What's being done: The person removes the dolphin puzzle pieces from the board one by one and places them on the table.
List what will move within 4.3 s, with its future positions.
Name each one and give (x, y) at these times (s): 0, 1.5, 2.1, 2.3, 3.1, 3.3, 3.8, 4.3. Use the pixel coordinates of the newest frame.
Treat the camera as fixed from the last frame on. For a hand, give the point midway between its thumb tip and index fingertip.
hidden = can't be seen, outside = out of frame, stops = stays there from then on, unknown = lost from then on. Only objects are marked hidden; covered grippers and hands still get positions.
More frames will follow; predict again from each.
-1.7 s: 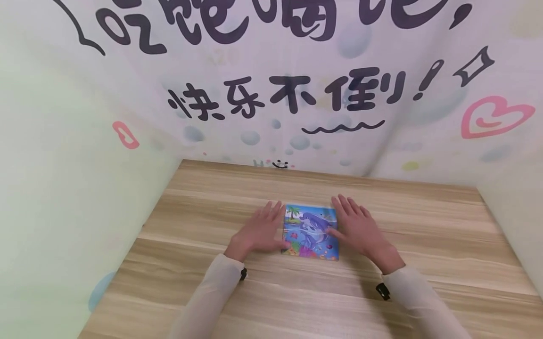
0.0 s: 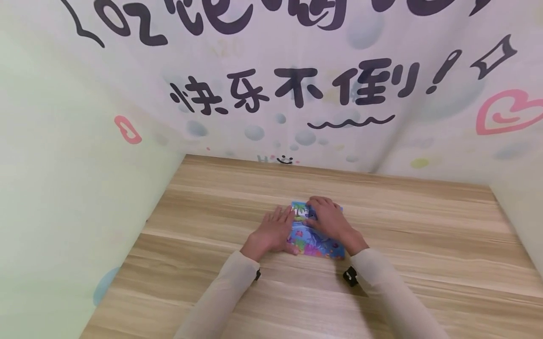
palm tree corner puzzle piece: (300, 209) (309, 208) (337, 207) (344, 207) (356, 207) stops
right hand: (305, 212) (314, 208) (342, 207) (350, 207) (360, 207) (358, 206) (326, 214) (317, 215)

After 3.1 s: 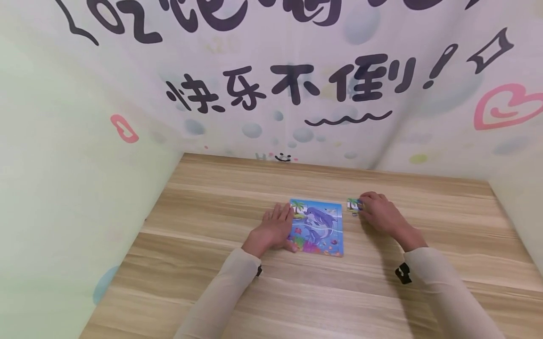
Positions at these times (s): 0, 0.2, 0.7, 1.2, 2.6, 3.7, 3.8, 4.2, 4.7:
right hand: (358, 204) (356, 203) (324, 212) (315, 213) (315, 209) (314, 205) (314, 205) (316, 205) (323, 204)

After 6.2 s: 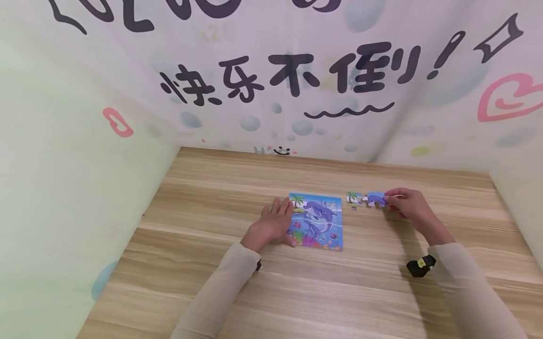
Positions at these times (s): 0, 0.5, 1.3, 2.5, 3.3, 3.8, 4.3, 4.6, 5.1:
blue sky corner puzzle piece: (333, 205) (333, 205) (333, 205) (333, 205) (336, 199) (337, 195) (336, 195) (339, 193) (362, 197)
right hand: (383, 197) (383, 200) (381, 203) (358, 201) (332, 198) (333, 198) (334, 194) (342, 190) (367, 193)

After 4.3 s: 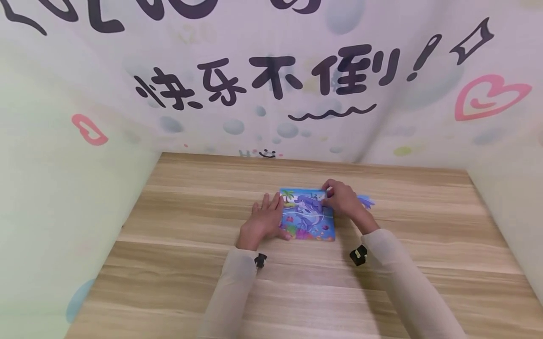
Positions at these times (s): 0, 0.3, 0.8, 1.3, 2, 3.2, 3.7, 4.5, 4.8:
blue sky corner puzzle piece: (322, 197) (325, 195) (347, 198) (368, 198) (386, 203) (380, 203) stops
right hand: (321, 196) (328, 192) (352, 194) (372, 194) (390, 200) (386, 201) (356, 201) (312, 204) (298, 208)

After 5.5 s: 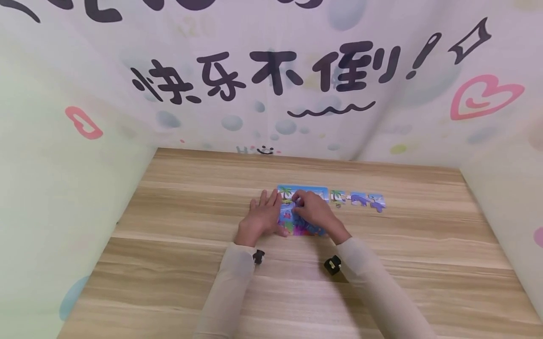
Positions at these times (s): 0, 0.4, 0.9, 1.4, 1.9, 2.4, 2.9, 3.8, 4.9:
blue water edge puzzle piece: (287, 208) (286, 208) (287, 207) (287, 207) (287, 207) (288, 207) (289, 207) (336, 211) (340, 213)
right hand: (291, 206) (292, 204) (293, 202) (292, 201) (291, 202) (294, 203) (295, 203) (341, 212) (345, 210)

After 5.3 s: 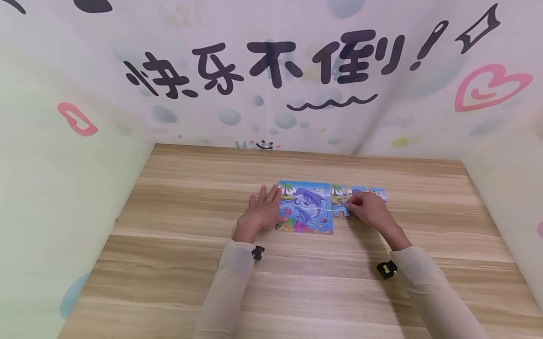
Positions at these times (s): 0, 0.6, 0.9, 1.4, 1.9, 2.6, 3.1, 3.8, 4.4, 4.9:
dolphin body puzzle piece with tabs: (305, 206) (305, 206) (305, 206) (305, 206) (304, 202) (303, 201) (320, 203) (344, 203) (361, 209) (363, 213)
right hand: (346, 207) (337, 202) (324, 200) (307, 204) (307, 202) (309, 199) (323, 200) (349, 199) (366, 204) (367, 208)

